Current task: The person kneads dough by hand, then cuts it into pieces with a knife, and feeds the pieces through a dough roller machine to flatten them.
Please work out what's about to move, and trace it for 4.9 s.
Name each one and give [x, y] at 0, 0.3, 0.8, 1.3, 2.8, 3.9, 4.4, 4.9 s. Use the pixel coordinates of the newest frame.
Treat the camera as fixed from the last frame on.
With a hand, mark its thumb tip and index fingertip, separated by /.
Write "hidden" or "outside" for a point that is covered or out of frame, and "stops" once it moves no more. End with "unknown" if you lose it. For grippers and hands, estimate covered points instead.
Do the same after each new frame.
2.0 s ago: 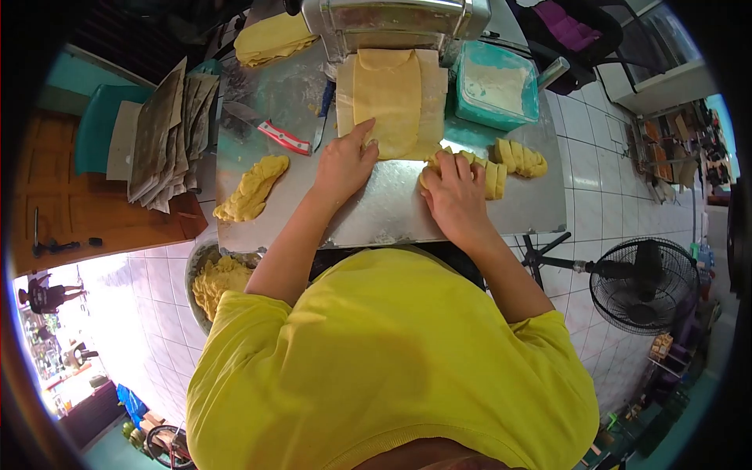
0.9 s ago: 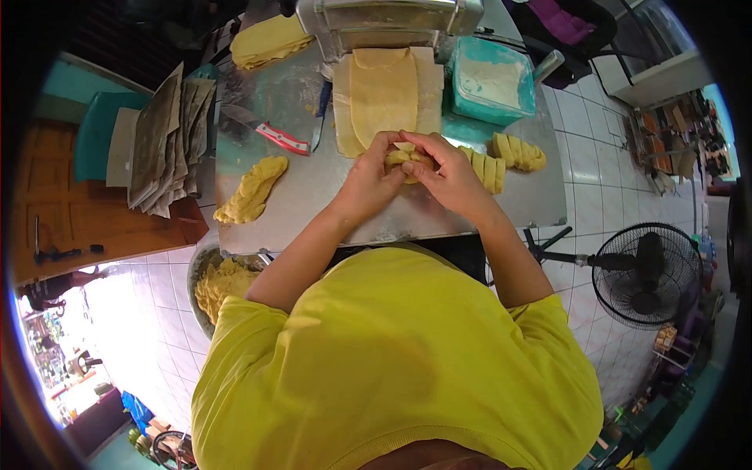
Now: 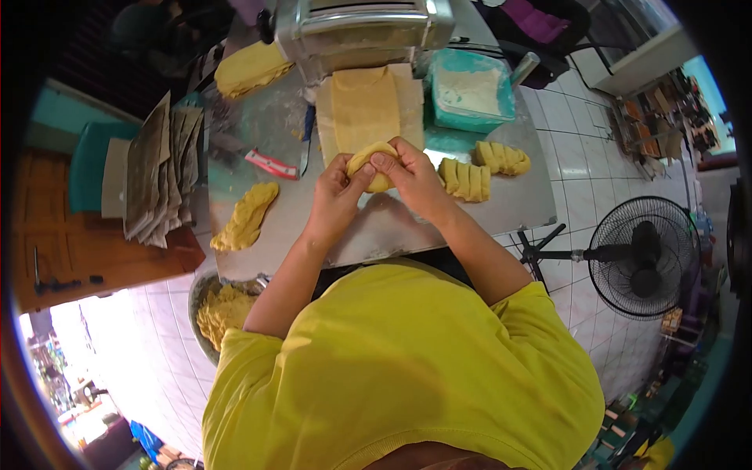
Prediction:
yellow dough piece: [374, 164] [377, 158] [466, 69] [480, 65] outside [334, 6] [364, 61] [356, 62]
left hand: [372, 168]/[369, 160] [379, 173]/[380, 163] [379, 166]/[375, 146] [364, 148]/[360, 125] [349, 5]/outside [360, 65]/[346, 62] [356, 57]/[333, 59] [351, 58]/[349, 52]
right hand: [374, 157]/[374, 159] [383, 158]/[379, 150] [477, 75]/[476, 68] [485, 73]/[484, 70] outside [354, 4]/[366, 3] [341, 2]/[350, 0] [336, 5]/[344, 5]

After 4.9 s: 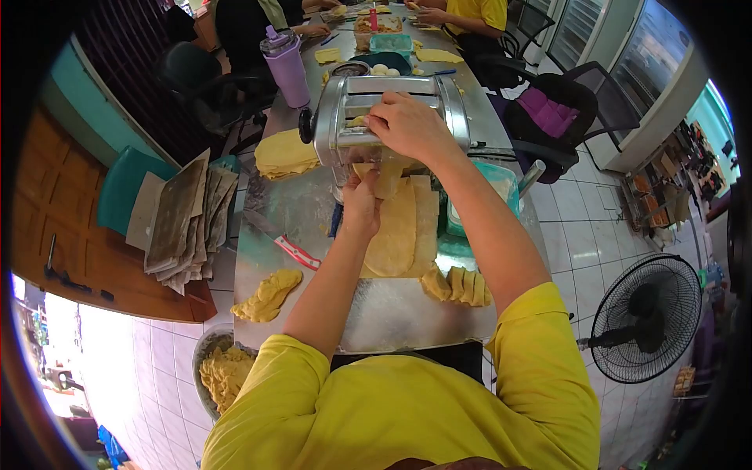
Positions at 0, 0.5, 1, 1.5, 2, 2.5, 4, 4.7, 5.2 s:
yellow dough piece: [382, 174] [383, 184] [381, 195] [381, 204] [379, 220] [381, 227] stops
yellow dough piece: [492, 264] [492, 264] [492, 264] [492, 264] [492, 264] [492, 264] [407, 301] [397, 309] [409, 280]
left hand: [378, 168]/[377, 161] [378, 182]/[381, 175] [370, 202]/[379, 191] [368, 223]/[378, 215] [373, 244]/[374, 233] [370, 263]/[352, 237] [413, 292]/[424, 296] [395, 297]/[404, 299] [409, 259]/[425, 249]
right hand: [368, 120]/[375, 118] [367, 120]/[379, 121] [402, 197]/[403, 177] [397, 233]/[400, 227] [396, 255]/[407, 234] [426, 259]/[432, 242] [417, 304]/[417, 290] [459, 254]/[460, 251] [433, 290]/[419, 272]

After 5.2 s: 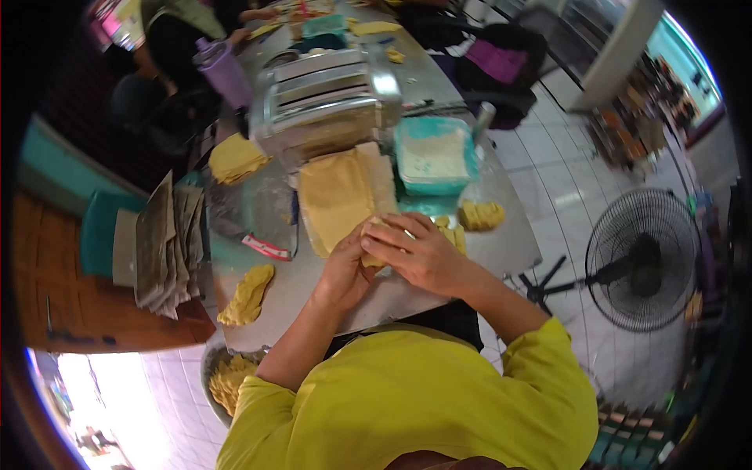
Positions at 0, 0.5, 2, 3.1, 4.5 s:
yellow dough piece: [375, 249] [421, 149] [316, 85] [315, 91] [331, 151]
left hand: [364, 227]/[381, 214] [360, 214]/[374, 204] [313, 95]/[316, 62] [309, 97]/[308, 89] [316, 138]/[313, 131]
right hand: [395, 254]/[373, 237] [428, 150]/[426, 147] [328, 91]/[326, 85] [329, 93]/[322, 88] [291, 103]/[312, 103]

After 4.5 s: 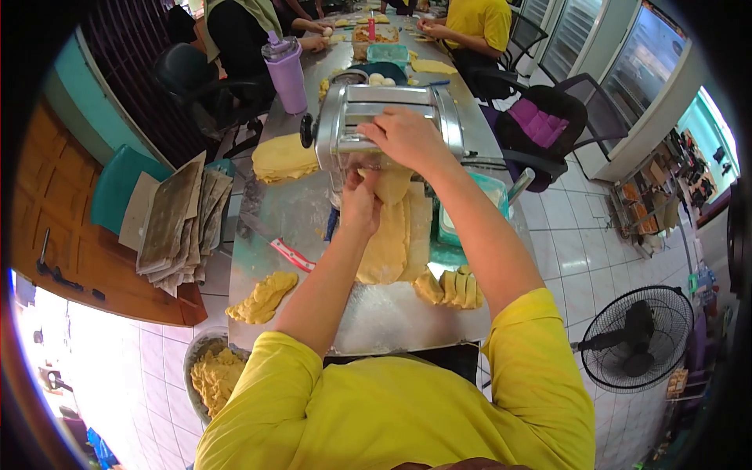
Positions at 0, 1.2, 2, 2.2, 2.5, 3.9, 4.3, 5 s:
yellow dough piece: [388, 182] [383, 213] [382, 213] [383, 217] [383, 222] stops
yellow dough piece: [492, 267] [492, 267] [492, 267] [492, 267] [492, 267] [420, 260] [437, 266] [428, 272]
left hand: [375, 166]/[372, 158] [370, 228]/[370, 221] [367, 253]/[372, 225] [367, 257]/[369, 228] [371, 267]/[375, 237] [443, 266]/[443, 257] [456, 274]/[453, 262] [430, 280]/[427, 248]
right hand: [364, 127]/[381, 133] [389, 230]/[395, 217] [388, 259]/[401, 229] [385, 262]/[398, 234] [410, 268]/[419, 244] [444, 284]/[446, 256] [466, 281]/[468, 277] [447, 278]/[446, 262]

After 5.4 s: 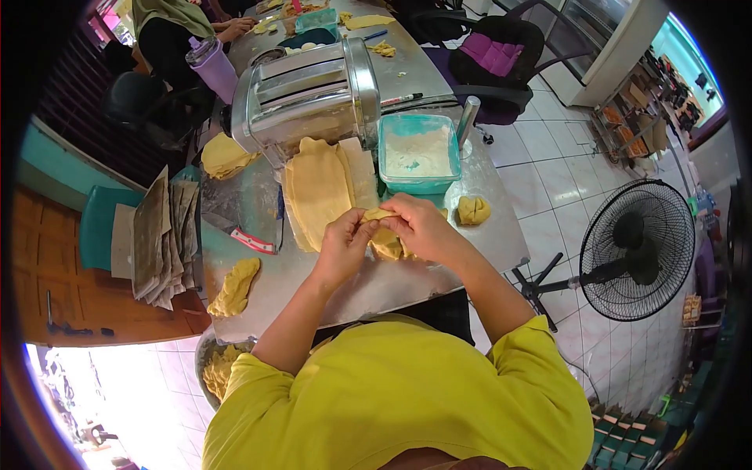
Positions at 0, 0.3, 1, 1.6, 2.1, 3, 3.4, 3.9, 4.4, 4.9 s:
yellow dough piece: [378, 216] [410, 137] [371, 49] [301, 85] [295, 90] [291, 94] [286, 99] [317, 142] [312, 153] [314, 163]
left hand: [373, 223]/[375, 219] [365, 208]/[357, 182] [285, 120]/[269, 85] [290, 95]/[296, 72] [289, 99]/[292, 80] [280, 93]/[285, 70] [311, 147]/[294, 140] [299, 136]/[293, 129] [297, 148]/[296, 142] [296, 173]/[301, 161]
right hand: [384, 222]/[383, 211] [417, 139]/[414, 132] [375, 59]/[375, 51] [311, 90]/[308, 87] [305, 96]/[304, 92] [300, 92]/[303, 91] [286, 93]/[291, 90] [286, 92]/[292, 92] [277, 98]/[292, 97] [291, 92]/[297, 92]

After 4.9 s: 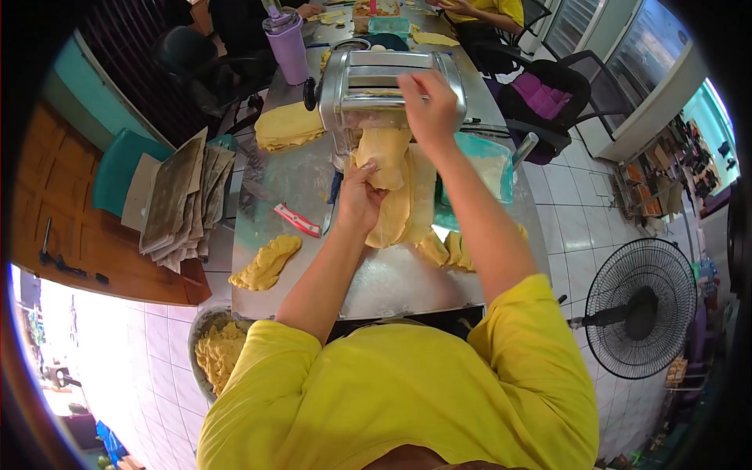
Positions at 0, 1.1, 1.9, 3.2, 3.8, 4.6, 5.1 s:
yellow dough piece: [383, 157] [384, 202] [384, 167] [389, 72] [373, 86] [386, 129] [389, 142]
left hand: [370, 162]/[376, 153] [364, 224]/[370, 214] [371, 172]/[366, 165] [383, 77]/[379, 71] [381, 126]/[376, 117] [381, 129]/[369, 115] [387, 135]/[382, 128]
right hand: [397, 85]/[399, 87] [407, 220]/[398, 217] [398, 174]/[399, 164] [388, 88]/[391, 74] [370, 89]/[391, 90] [375, 88]/[382, 86] [378, 87]/[379, 86]

